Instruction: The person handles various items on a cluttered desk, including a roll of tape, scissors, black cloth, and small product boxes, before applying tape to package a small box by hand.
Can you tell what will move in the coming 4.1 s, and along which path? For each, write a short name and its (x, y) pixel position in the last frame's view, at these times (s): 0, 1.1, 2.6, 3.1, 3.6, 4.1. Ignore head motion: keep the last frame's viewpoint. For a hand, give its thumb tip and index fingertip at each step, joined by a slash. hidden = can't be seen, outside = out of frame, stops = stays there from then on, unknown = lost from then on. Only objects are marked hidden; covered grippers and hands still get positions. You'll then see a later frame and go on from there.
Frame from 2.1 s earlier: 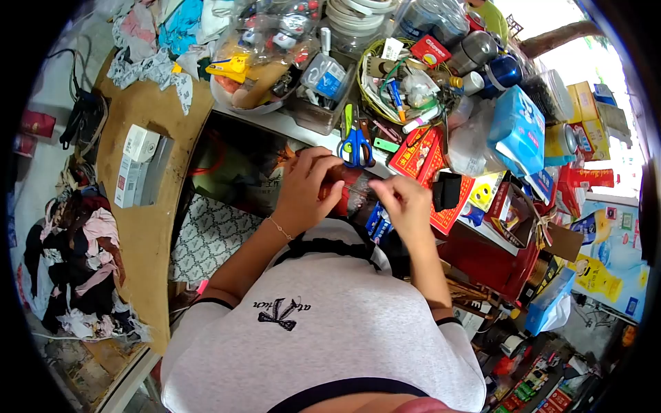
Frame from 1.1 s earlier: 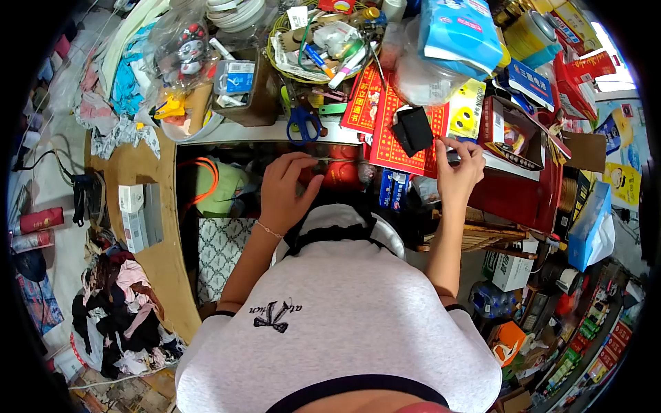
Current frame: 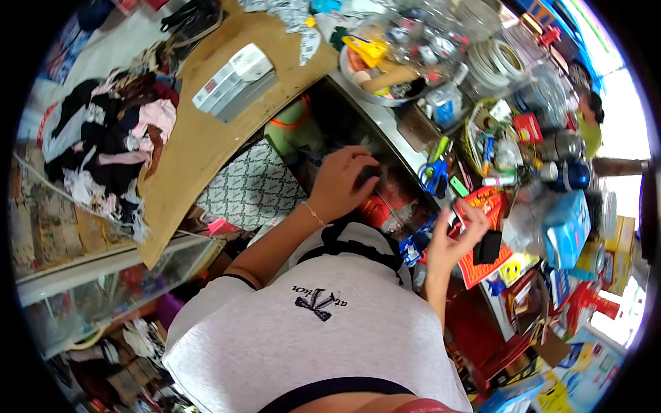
tan tape roll: hidden hidden hidden (530, 66) (509, 58) (509, 55)
left hand: (372, 180)/(375, 162) (351, 101)/(340, 80) (374, 129)/(369, 106) (373, 131)/(370, 109) (359, 127)/(355, 106) (363, 126)/(359, 105)
right hand: (442, 208)/(460, 200) (467, 173)/(484, 169) (515, 132)/(518, 131) (533, 78)/(540, 70) (510, 68)/(519, 57) (513, 63)/(520, 54)

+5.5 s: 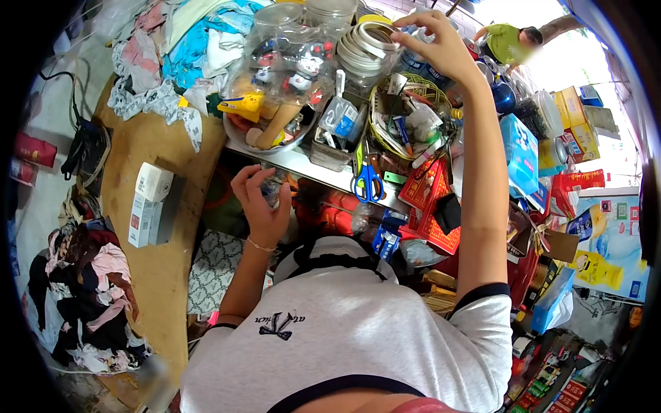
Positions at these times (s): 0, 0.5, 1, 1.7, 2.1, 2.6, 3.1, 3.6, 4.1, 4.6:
folded black cloth: (447, 213) (447, 213) (447, 213) (447, 213) (447, 213) (447, 213) (447, 213) (447, 213) (447, 212) (440, 145)
left hand: (286, 183)/(270, 167) (315, 183)/(305, 166) (414, 167)/(419, 155) (416, 144)/(416, 138) (419, 160)/(418, 150) (405, 166)/(408, 148) (353, 200)/(354, 186) (408, 221)/(414, 209) (385, 221)/(389, 210) (381, 214)/(384, 201)
right hand: (397, 39)/(400, 23) (442, 158)/(455, 149) (459, 186)/(467, 189) (447, 172)/(450, 175) (447, 168)/(452, 169) (446, 180)/(455, 187) (459, 213)/(469, 218) (456, 228)/(463, 228) (450, 215)/(459, 214) (451, 147)/(464, 141)

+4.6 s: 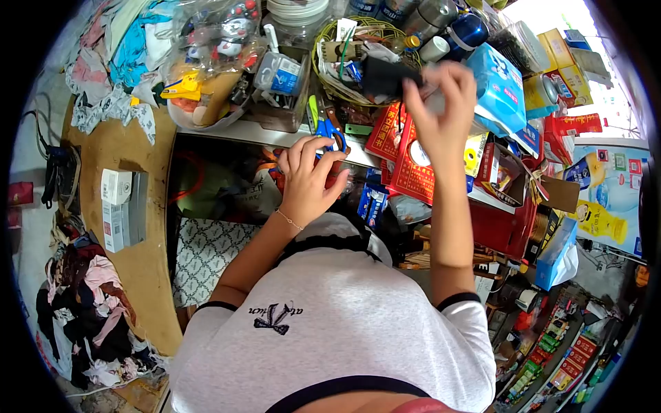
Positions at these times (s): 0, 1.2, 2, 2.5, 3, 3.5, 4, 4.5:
folded black cloth: (390, 78) (377, 27) (377, 27) (377, 27) (377, 27) hidden hidden hidden
small round white container: (419, 154) (419, 154) (432, 154) (429, 153) (426, 155) (392, 25) (380, 28) (376, 33)
left hand: (342, 171)/(341, 155) (338, 171)/(337, 155) (419, 159)/(431, 131) (422, 167)/(432, 140) (418, 168)/(428, 138) (389, 43)/(386, 8) (387, 36)/(362, 7) (406, 40)/(398, 15)
right hand: (407, 81)/(422, 72) (422, 69)/(425, 58) (425, 171)/(444, 159) (425, 170)/(443, 154) (427, 171)/(443, 155) (412, 169)/(427, 152) (409, 174)/(421, 160) (404, 168)/(418, 162)

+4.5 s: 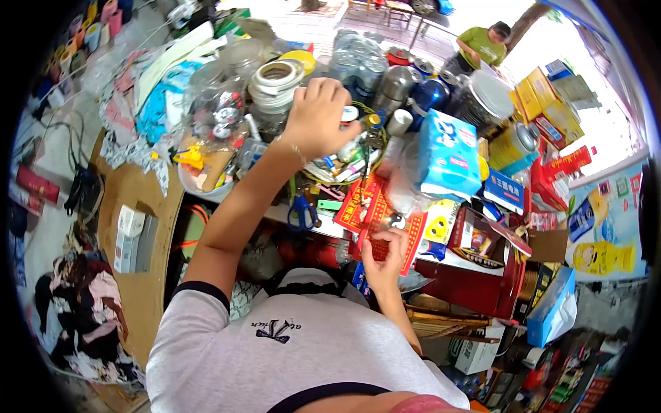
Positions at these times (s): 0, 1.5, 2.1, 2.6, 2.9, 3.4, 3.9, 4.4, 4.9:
long white box with red label: (126, 252) (120, 252) (110, 246) (118, 218) (183, 184) (272, 134) (293, 120) (295, 117) (298, 115)
small white cube box: (131, 221) (132, 217) (128, 210) (165, 179) (260, 148) (334, 89) (329, 77) (321, 80) (321, 79)
flat gray box: (147, 245) (136, 249) (126, 248) (141, 227) (217, 206) (310, 153) (321, 130) (319, 123) (320, 121)
left hand: (352, 122)/(344, 100) (120, 271)/(122, 261) (113, 268)/(114, 254) (115, 254)/(120, 232) (167, 233)/(174, 193) (277, 179)/(250, 144) (324, 158)/(276, 144) (327, 152)/(279, 144) (321, 155)/(282, 142)
right hand: (362, 239)/(374, 233) (131, 200)/(136, 205) (129, 189)/(132, 188) (170, 164)/(173, 153) (291, 121)/(282, 119) (355, 65)/(338, 75) (336, 56)/(331, 66) (324, 60)/(321, 74) (324, 55)/(323, 68)

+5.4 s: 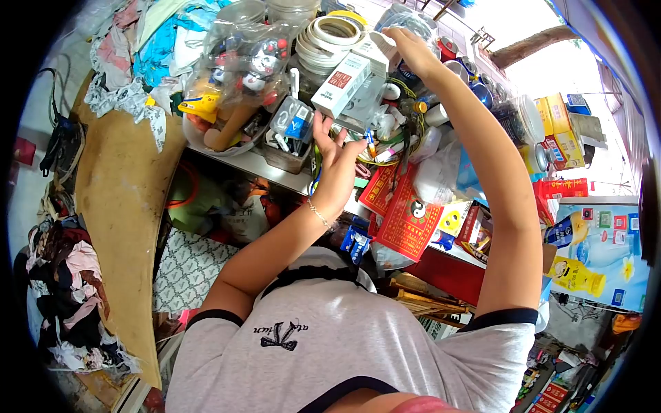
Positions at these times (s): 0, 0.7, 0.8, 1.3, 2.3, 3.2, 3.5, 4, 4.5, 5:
long white box with red label: (342, 84) (347, 88) (347, 88) (348, 86) (374, 89) (378, 92) (378, 92) (378, 88) (374, 82) (376, 88)
small white cube box: (376, 51) (378, 51) (378, 51) (390, 61) (413, 73) (422, 78) (422, 78) (423, 76) (404, 58) (402, 58)
flat gray box: (365, 97) (371, 107) (371, 107) (372, 106) (384, 108) (386, 114) (386, 114) (385, 107) (383, 99) (389, 104)
left hand: (361, 137)/(318, 110) (323, 134)/(302, 99) (330, 138)/(312, 113) (345, 108)/(319, 92) (361, 119)/(336, 94) (303, 148)/(285, 106) (333, 105)/(312, 74) (373, 77)/(366, 75) (376, 95)/(354, 77) (379, 118)/(352, 73)
right hand: (382, 27)/(381, 37) (397, 37)/(409, 31) (388, 29)/(391, 32) (395, 60)/(393, 52) (406, 52)/(414, 46) (448, 42)/(458, 23) (418, 114)/(421, 106) (392, 102)/(401, 98) (386, 96)/(394, 85) (395, 104)/(418, 86)

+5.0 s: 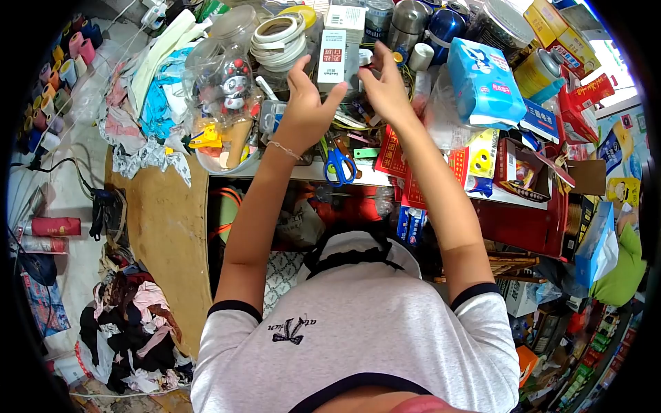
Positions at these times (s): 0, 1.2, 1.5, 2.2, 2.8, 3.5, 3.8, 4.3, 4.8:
long white box with red label: (332, 59) (327, 57) (325, 60) (325, 64) (325, 64) (324, 65) (342, 67) (366, 189) (340, 203)
small white cube box: (345, 22) (373, 18) (374, 34) (370, 48) stops
flat gray box: (351, 67) (342, 58) stops
left hand: (344, 84)/(306, 57) (357, 82)/(316, 45) (350, 84)/(314, 50) (341, 92)/(306, 60) (360, 208)/(356, 199) (333, 203)/(329, 187) (322, 208)/(316, 193) (343, 198)/(336, 161) (338, 210)/(331, 188)
right hand: (359, 64)/(378, 39) (391, 32)/(397, 15) (392, 45)/(388, 21) (364, 42)/(369, 25) (364, 193)/(378, 197) (309, 96)/(339, 73) (341, 89)/(370, 71) (375, 207)/(386, 185) (354, 216)/(347, 186)

